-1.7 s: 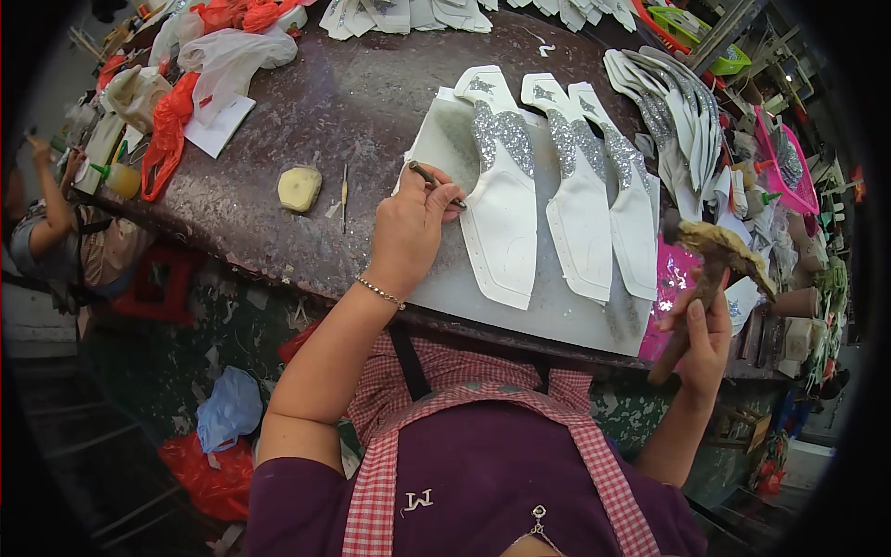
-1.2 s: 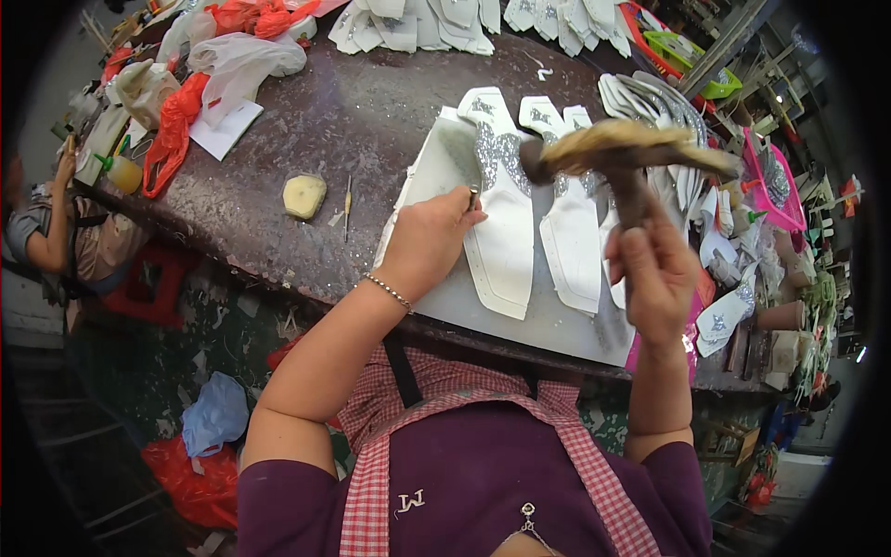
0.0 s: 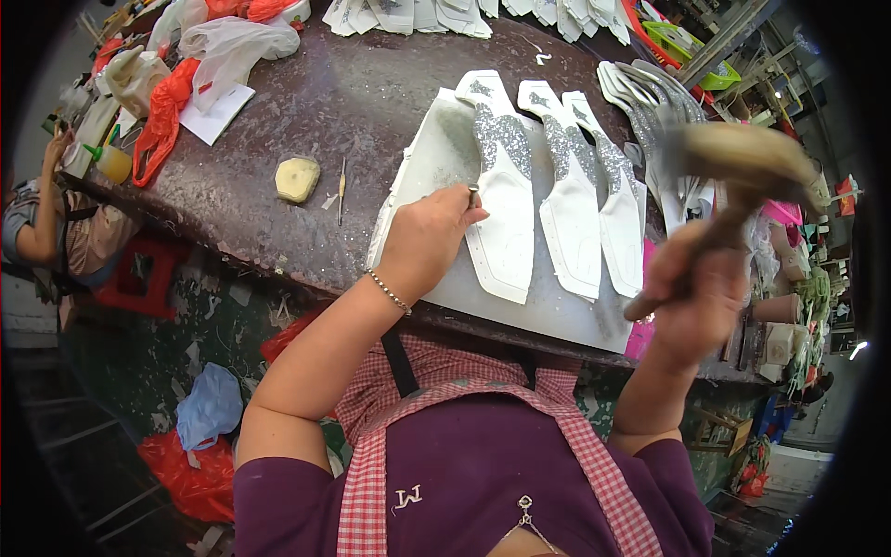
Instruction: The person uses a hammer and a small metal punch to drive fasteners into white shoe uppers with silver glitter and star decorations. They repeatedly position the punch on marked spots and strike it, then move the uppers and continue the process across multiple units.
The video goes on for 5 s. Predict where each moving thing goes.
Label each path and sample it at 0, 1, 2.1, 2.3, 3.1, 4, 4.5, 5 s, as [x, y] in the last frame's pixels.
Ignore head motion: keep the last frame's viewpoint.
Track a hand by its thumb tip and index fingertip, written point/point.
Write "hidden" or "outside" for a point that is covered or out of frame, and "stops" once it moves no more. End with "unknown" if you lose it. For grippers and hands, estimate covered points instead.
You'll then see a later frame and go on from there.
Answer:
claw hammer with taped head: [727, 216] [789, 220] [706, 209] [747, 264] [630, 244] [635, 264] [809, 329] [679, 275]
thick metal hole punch: [472, 196] [459, 218] [465, 227] [489, 228] [473, 226] [474, 247] [502, 255] [475, 206]
left hand: [483, 213]/[469, 205] [475, 230]/[471, 225] [479, 242]/[477, 234] [489, 247]/[486, 239] [487, 247]/[472, 245] [486, 265]/[482, 258] [496, 273]/[489, 267] [497, 224]/[490, 230]
right hand: [707, 251]/[695, 191] [789, 258]/[776, 172] [700, 245]/[685, 207] [706, 288]/[682, 250] [635, 284]/[638, 237] [637, 296]/[644, 251] [819, 363]/[827, 255] [674, 308]/[682, 274]

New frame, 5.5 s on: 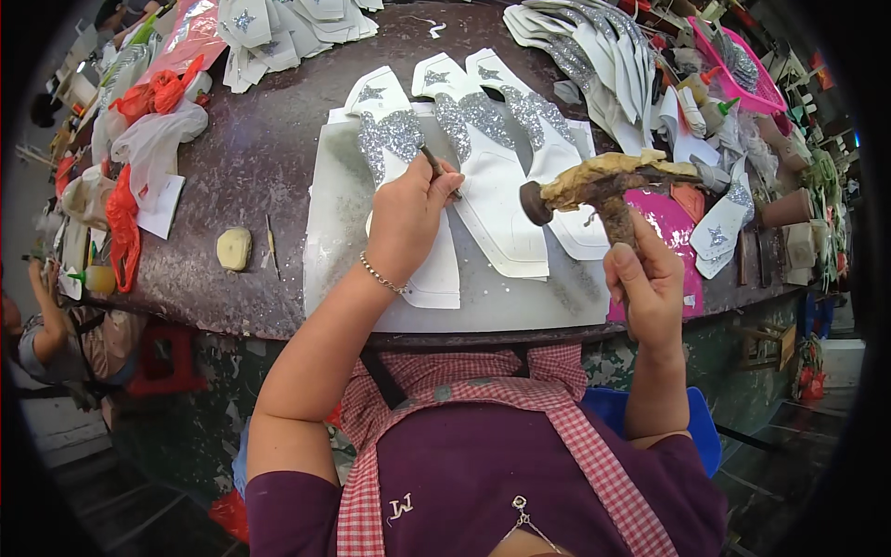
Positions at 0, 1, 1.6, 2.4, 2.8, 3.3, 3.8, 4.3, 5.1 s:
claw hammer with taped head: [613, 209] [665, 167] [614, 173] [607, 204] [620, 189] [564, 173] [633, 198] [727, 216] [643, 220]
thick metal hole punch: [439, 170] [442, 166] [448, 180] [443, 179] [456, 185] [489, 200] [466, 197] [506, 206] [471, 211]
left hand: [452, 177]/[447, 180] [458, 176]/[445, 181] [461, 190]/[450, 193] [458, 191]/[447, 194] [473, 202]/[462, 201] [490, 213]/[479, 206] [482, 213]/[470, 212] [500, 226]/[487, 220] [486, 226]/[476, 227]
right hand: [617, 248]/[614, 206] [661, 219]/[643, 182] [628, 232]/[622, 192] [630, 258]/[628, 216] [635, 246]/[633, 203] [626, 229]/[627, 175] [643, 261]/[644, 218] [668, 281]/[675, 209] [651, 277]/[654, 233]

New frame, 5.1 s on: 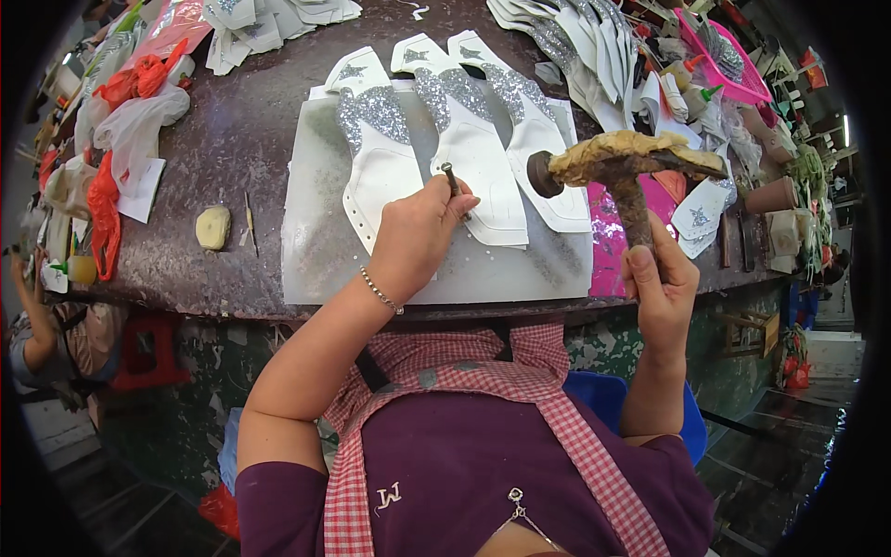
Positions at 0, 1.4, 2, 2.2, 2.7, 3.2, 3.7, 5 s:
claw hammer with taped head: [626, 192] [619, 207] [635, 194] [636, 191] [630, 186] [775, 162] [658, 158] [651, 174]
thick metal hole punch: [452, 184] [466, 197] [461, 201] [459, 194] [490, 128] [516, 136] [500, 127] [511, 146]
left hand: [468, 198]/[457, 200] [481, 217]/[467, 213] [472, 217]/[463, 215] [475, 206]/[461, 214] [505, 135]/[495, 142] [521, 152]/[510, 148] [516, 138]/[502, 143] [526, 161]/[513, 156]
right hand: [636, 248]/[637, 206] [630, 258]/[631, 219] [646, 247]/[655, 208] [644, 243]/[645, 214] [639, 230]/[637, 205] [761, 201]/[748, 153] [667, 210]/[667, 181] [662, 224]/[662, 195]

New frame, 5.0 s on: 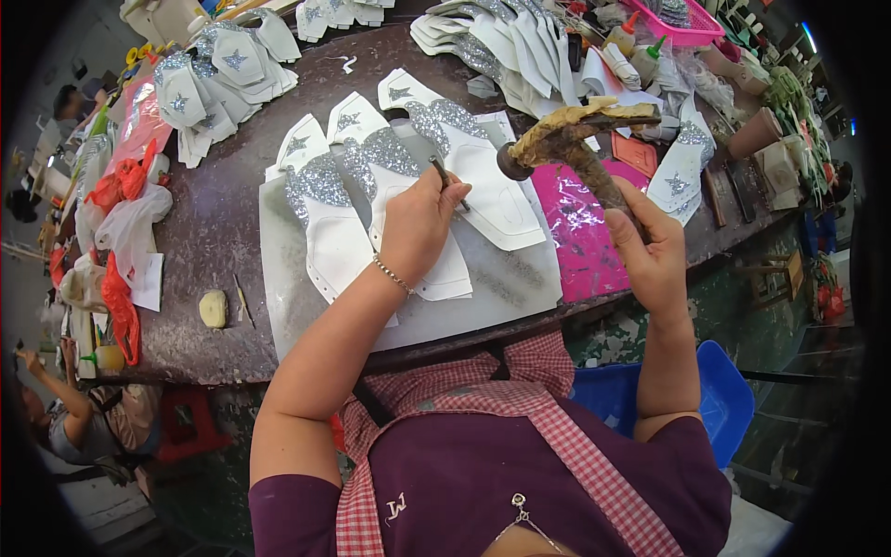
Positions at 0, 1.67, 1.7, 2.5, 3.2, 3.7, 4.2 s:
claw hammer with taped head: [586, 164] [579, 173] [590, 171] [807, 218] [625, 194] [588, 193] [593, 212]
thick metal hole punch: [445, 178] [487, 192] [481, 189] [504, 207] [485, 204] [519, 213] [438, 210]
left hand: [462, 188]/[451, 186] [486, 205]/[474, 201] [483, 203]/[470, 199] [507, 224]/[489, 219] [499, 220]/[484, 220] [519, 234]/[507, 228] [449, 220]/[442, 225]
right hand: [609, 214]/[607, 182] [633, 223]/[630, 181] [626, 223]/[623, 185] [775, 253]/[746, 174] [637, 246]/[634, 218] [628, 241]/[622, 204] [614, 260]/[609, 227]

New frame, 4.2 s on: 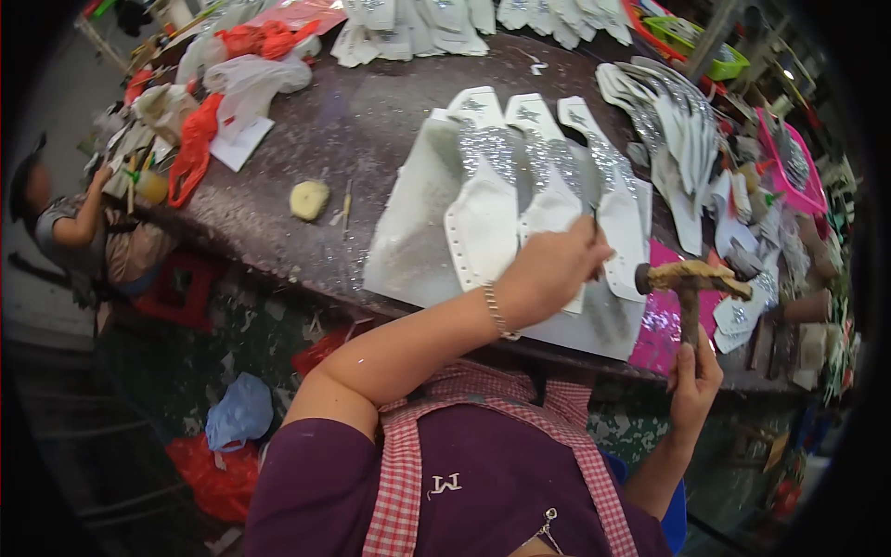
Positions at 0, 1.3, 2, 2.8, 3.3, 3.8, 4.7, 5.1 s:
claw hammer with taped head: [688, 299] [658, 272] [649, 283] [570, 160] [601, 180] [592, 173] [596, 191] [681, 235]
thick metal hole punch: [594, 233] [372, 207] stops
thin metal punch: [347, 206] [292, 183] [467, 170] [489, 179] [475, 185] [464, 180] [482, 206] [547, 182]
left hand: [600, 246]/[587, 246] [299, 181]/[297, 183] [478, 175]/[470, 174] [495, 187]/[479, 187] [483, 192]/[474, 194] [484, 190]/[475, 197] [488, 207]/[479, 212] [559, 189]/[546, 189]
right hand: [687, 344]/[692, 318] [659, 320]/[662, 289] [648, 326]/[652, 292] [601, 214]/[604, 180] [624, 236]/[622, 211] [614, 232]/[618, 198] [629, 244]/[634, 204] [680, 288]/[680, 260]

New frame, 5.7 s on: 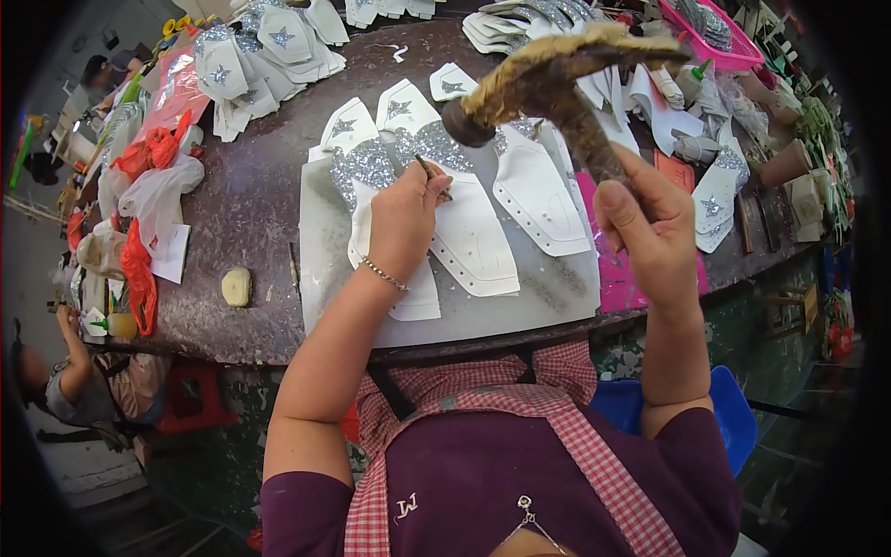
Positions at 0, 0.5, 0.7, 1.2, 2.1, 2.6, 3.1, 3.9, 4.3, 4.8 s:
claw hammer with taped head: [574, 118] [520, 133] [567, 135] [571, 121] [629, 118] [644, 161] [632, 154] [638, 131] [678, 92] [654, 135]
thin metal punch: [433, 175] [451, 170] [427, 171] [445, 184] [452, 201] [455, 177] [508, 140] [511, 150] [535, 153] [519, 161]
left hand: [444, 176]/[438, 184] [456, 181]/[443, 187] [445, 173]/[435, 186] [459, 190]/[441, 195] [463, 211]/[451, 209] [468, 178]/[464, 190] [521, 143]/[504, 148] [521, 153]/[507, 158] [540, 166]/[528, 158] [530, 168]/[516, 169]
right hand: [600, 187]/[592, 147] [571, 174]/[567, 138] [597, 192]/[593, 162] [605, 189]/[595, 154] [640, 207]/[626, 164] [658, 221]/[657, 187] [646, 207]/[641, 181] [658, 185]/[653, 161] [671, 161]/[666, 128] [673, 186]/[670, 158]

